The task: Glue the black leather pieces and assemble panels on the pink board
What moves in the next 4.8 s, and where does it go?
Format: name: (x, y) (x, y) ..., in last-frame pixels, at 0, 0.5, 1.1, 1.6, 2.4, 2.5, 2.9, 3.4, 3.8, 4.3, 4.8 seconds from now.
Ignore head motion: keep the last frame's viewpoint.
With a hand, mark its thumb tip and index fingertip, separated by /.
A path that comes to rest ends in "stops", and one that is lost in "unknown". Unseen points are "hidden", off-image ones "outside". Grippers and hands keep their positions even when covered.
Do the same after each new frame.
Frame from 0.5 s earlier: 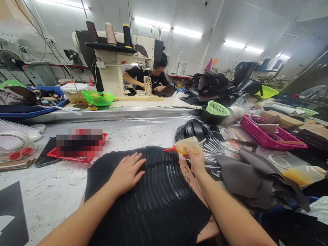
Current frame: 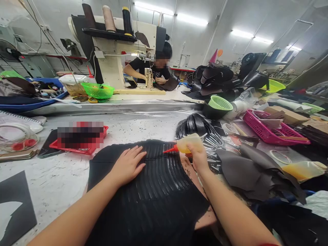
glue squeeze bottle with red nozzle: (187, 144) (186, 149) (192, 161) (200, 168) (213, 181) (214, 182) (205, 157) (184, 141) (183, 143) (184, 147) (186, 154)
right hand: (187, 144)/(190, 142) (188, 149)/(189, 147) (194, 161)/(194, 155) (202, 170)/(201, 162) (216, 185)/(212, 172) (218, 187)/(214, 173) (209, 158)/(207, 152) (184, 141)/(188, 138) (184, 142)/(188, 140) (185, 147)/(187, 144) (186, 155)/(188, 152)

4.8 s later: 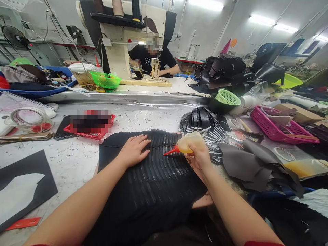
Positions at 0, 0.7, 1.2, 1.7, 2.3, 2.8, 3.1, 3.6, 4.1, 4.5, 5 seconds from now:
glue squeeze bottle with red nozzle: (188, 143) (196, 157) (203, 163) (211, 172) (191, 132) (184, 132) (184, 133) (184, 137) (184, 143) (187, 151) (194, 158)
right hand: (188, 143)/(190, 141) (198, 157)/(199, 153) (205, 163)/(204, 157) (215, 175)/(213, 163) (191, 134)/(193, 131) (183, 131)/(188, 130) (184, 132)/(187, 131) (184, 136)/(187, 135) (184, 142)/(187, 140) (188, 151)/(190, 147) (196, 159)/(196, 151)

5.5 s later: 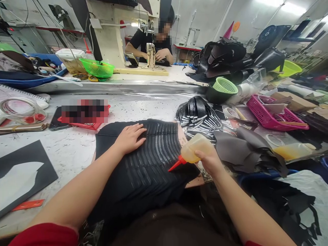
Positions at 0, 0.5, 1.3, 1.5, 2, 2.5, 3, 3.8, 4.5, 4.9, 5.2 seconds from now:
glue squeeze bottle with red nozzle: (193, 150) (199, 157) (176, 119) (176, 119) (175, 124) (175, 130) (178, 139) (186, 146) (197, 157) (181, 125) (173, 118)
right hand: (194, 151)/(194, 143) (202, 158)/(201, 147) (175, 118)/(180, 118) (174, 119)/(180, 118) (175, 123)/(179, 122) (174, 130)/(177, 127) (177, 139)/(180, 135) (187, 148)/(188, 143) (200, 157)/(198, 149) (181, 126)/(184, 123) (171, 117)/(176, 116)

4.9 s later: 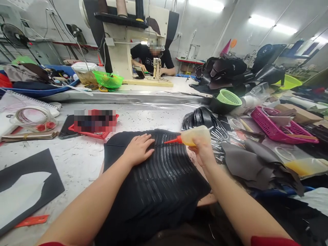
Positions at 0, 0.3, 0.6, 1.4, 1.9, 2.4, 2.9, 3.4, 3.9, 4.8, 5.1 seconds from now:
glue squeeze bottle with red nozzle: (192, 137) (183, 129) (182, 129) (182, 136) (181, 142) (185, 151) (191, 155) (197, 163) (202, 158) (179, 129) (178, 132)
right hand: (193, 137)/(194, 134) (182, 128)/(186, 127) (181, 128)/(186, 127) (181, 136)/(184, 133) (181, 142)/(183, 137) (185, 152)/(186, 148) (191, 157)/(192, 151) (198, 164)/(197, 157) (205, 157)/(200, 151) (177, 129)/(182, 126) (177, 131)/(181, 129)

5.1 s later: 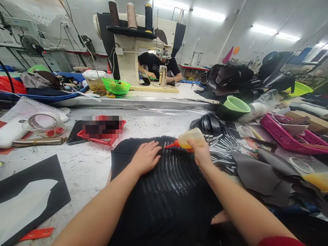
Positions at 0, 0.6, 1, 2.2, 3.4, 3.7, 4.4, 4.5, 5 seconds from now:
glue squeeze bottle with red nozzle: (188, 139) (188, 146) (188, 151) (199, 167) (192, 140) (185, 137) (183, 144) (184, 146) (184, 153)
right hand: (187, 139)/(191, 137) (188, 145)/(190, 142) (188, 151)/(190, 147) (200, 169)/(199, 161) (192, 142)/(195, 138) (184, 137)/(189, 133) (184, 145)/(187, 141) (184, 146)/(187, 142) (184, 155)/(187, 147)

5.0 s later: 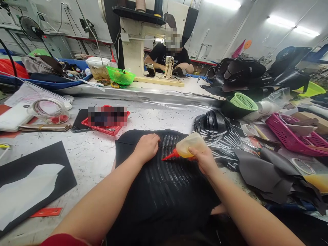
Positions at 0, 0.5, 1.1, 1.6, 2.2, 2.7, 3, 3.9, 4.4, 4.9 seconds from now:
glue squeeze bottle with red nozzle: (188, 146) (193, 157) (202, 164) (212, 175) (191, 132) (185, 129) (185, 134) (184, 144) (187, 154) (192, 159)
right hand: (189, 148)/(191, 141) (195, 159)/(196, 153) (204, 168)/(203, 159) (216, 179)/(212, 166) (190, 132)/(194, 130) (184, 131)/(190, 127) (185, 134)/(189, 132) (184, 144)/(186, 140) (188, 155)/(191, 142) (193, 162)/(194, 152)

